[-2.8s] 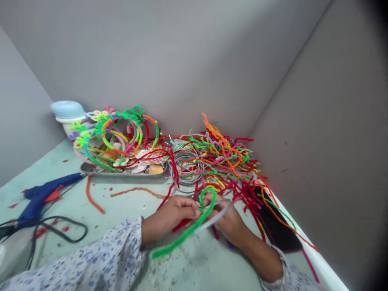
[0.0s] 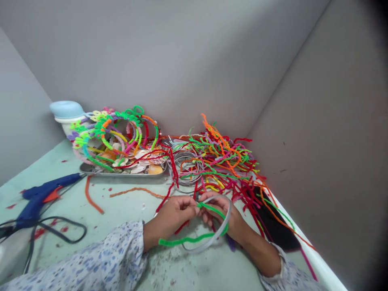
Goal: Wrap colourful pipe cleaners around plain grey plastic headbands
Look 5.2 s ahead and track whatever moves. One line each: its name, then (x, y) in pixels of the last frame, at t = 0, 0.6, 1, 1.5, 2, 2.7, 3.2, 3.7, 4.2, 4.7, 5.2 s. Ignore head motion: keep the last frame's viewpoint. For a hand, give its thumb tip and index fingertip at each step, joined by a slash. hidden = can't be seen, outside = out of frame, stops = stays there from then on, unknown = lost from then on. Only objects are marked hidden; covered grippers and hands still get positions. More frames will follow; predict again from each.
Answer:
grey plastic headband partly wrapped in red: (224, 225) (243, 235) (244, 236) (235, 236) (223, 227) (207, 215) (190, 198) (186, 192) (184, 188) (183, 184) (182, 183)
green pipe cleaner: (209, 235) (199, 233) (195, 232) (191, 237) (191, 241) (194, 243) (197, 244) stops
left hand: (203, 210)/(198, 215) (200, 210)/(195, 217) (200, 210)/(195, 219) (200, 208)/(197, 216) (199, 208)/(197, 215) (198, 210)/(197, 216) (197, 210)/(195, 216) (198, 211)/(195, 220) (200, 208)/(195, 222) stops
right hand: (206, 206)/(201, 203) (203, 204)/(200, 206) (202, 208)/(201, 208) (201, 207)/(201, 207) (202, 207)/(200, 209) (202, 207)/(199, 210) (202, 207)/(196, 205) (201, 207)/(195, 208) (201, 209)/(195, 210) stops

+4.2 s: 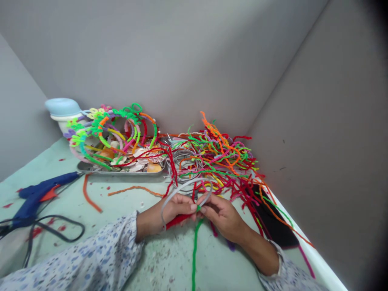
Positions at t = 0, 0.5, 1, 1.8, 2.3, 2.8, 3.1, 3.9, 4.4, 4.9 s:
grey plastic headband partly wrapped in red: (183, 186) (182, 182) (181, 181) (191, 201) (219, 225) (232, 232) (238, 235) (233, 231) (205, 216) (184, 182)
green pipe cleaner: (196, 242) (196, 244) (198, 242) (205, 236) (199, 225) (197, 222) (197, 222) (196, 193) (195, 190) (196, 194)

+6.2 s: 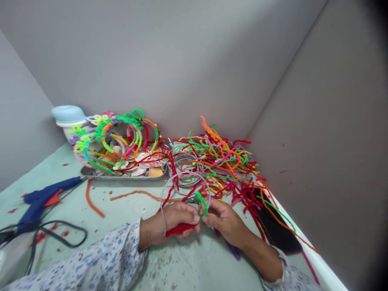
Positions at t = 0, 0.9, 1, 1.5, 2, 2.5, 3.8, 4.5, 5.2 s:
grey plastic headband partly wrapped in red: (181, 175) (232, 234) (239, 236) (245, 243) (241, 240) (225, 236) (193, 212) (187, 202) (193, 219)
green pipe cleaner: (201, 200) (208, 204) (208, 207) (209, 219) (224, 226) (223, 219) (218, 215) stops
left hand: (201, 218)/(199, 230) (199, 214)/(198, 221) (198, 215)/(198, 222) (197, 217)/(196, 225) (197, 215)/(195, 221) (197, 213)/(196, 219) (197, 217)/(195, 221) (194, 220)/(191, 224) (197, 217)/(196, 225)
right hand: (202, 220)/(202, 217) (205, 204)/(202, 208) (204, 206)/(201, 210) (199, 215)/(202, 215) (200, 214)/(201, 215) (200, 216)/(199, 213) (198, 218)/(194, 215) (200, 219)/(195, 216) (201, 215)/(196, 213)

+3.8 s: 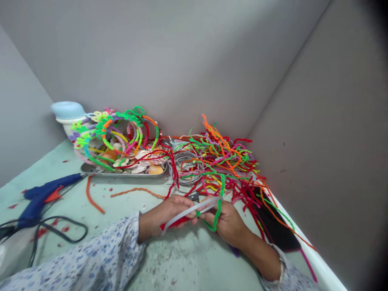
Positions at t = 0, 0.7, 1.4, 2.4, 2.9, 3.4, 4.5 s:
grey plastic headband partly wrapped in red: (193, 209) (187, 200) (193, 216) (182, 182) (231, 234) (234, 238) (215, 231)
green pipe cleaner: (218, 213) (217, 212) (219, 212) (232, 233) (231, 232) (227, 239) (201, 200)
left hand: (197, 214)/(195, 219) (194, 217)/(191, 221) (197, 214)/(196, 222) (196, 201)/(198, 208) (200, 207)/(197, 212) (200, 210)/(196, 215) (200, 214)/(196, 220)
right hand: (198, 216)/(194, 213) (200, 216)/(195, 213) (201, 212)/(196, 211) (209, 204)/(202, 208) (202, 207)/(200, 210) (201, 210)/(200, 210) (201, 210)/(200, 213)

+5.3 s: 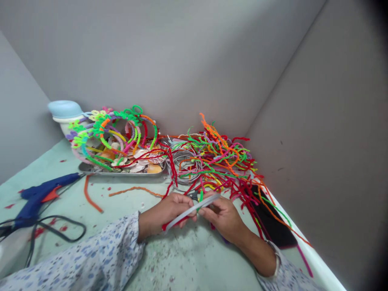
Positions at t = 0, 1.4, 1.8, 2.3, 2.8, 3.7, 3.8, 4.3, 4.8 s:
grey plastic headband partly wrapped in red: (194, 209) (194, 202) (188, 199) (145, 192) (155, 208) (241, 214) (241, 214) (235, 215) (226, 220)
green pipe cleaner: (201, 196) (200, 200) (201, 199) (188, 172) (196, 177) (186, 181) (184, 180) (185, 182) (182, 183)
left hand: (197, 212)/(195, 218) (199, 208)/(199, 213) (199, 210)/(199, 212) (192, 191)/(193, 190) (200, 201)/(204, 195) (197, 196)/(197, 205) (197, 196)/(197, 205) (196, 199)/(196, 206) (194, 201)/(194, 206)
right hand: (199, 209)/(197, 211) (204, 201)/(198, 203) (204, 202)/(199, 207) (201, 205)/(197, 206) (199, 202)/(196, 213) (198, 203)/(198, 213) (197, 203)/(199, 212) (196, 204)/(199, 215) (195, 207)/(200, 217)

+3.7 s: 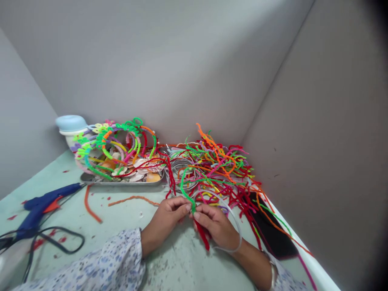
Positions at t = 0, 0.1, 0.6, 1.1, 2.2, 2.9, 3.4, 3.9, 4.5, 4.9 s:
grey plastic headband partly wrapped in red: (236, 222) (237, 222) (231, 223) (222, 228) (209, 236) (206, 236) (225, 231) (231, 231) (236, 227) (226, 236)
green pipe cleaner: (183, 189) (182, 188) (182, 191) (179, 192) (174, 196) (167, 201) (166, 206) (182, 233) (194, 188) (194, 184)
left hand: (194, 205)/(194, 214) (194, 205)/(194, 214) (193, 207)/(193, 214) (191, 209)/(191, 215) (189, 213)/(189, 217) (189, 219)/(189, 215) (193, 214)/(194, 219) (198, 222)/(200, 198) (194, 214)/(182, 179) (192, 211)/(195, 212)
right hand: (194, 212)/(195, 222) (194, 212)/(196, 221) (193, 213)/(196, 223) (192, 216)/(198, 226) (191, 222)/(193, 231) (193, 226)/(193, 232) (192, 225)/(194, 230) (192, 233)/(196, 241) (194, 221)/(197, 232) (193, 216)/(196, 226)

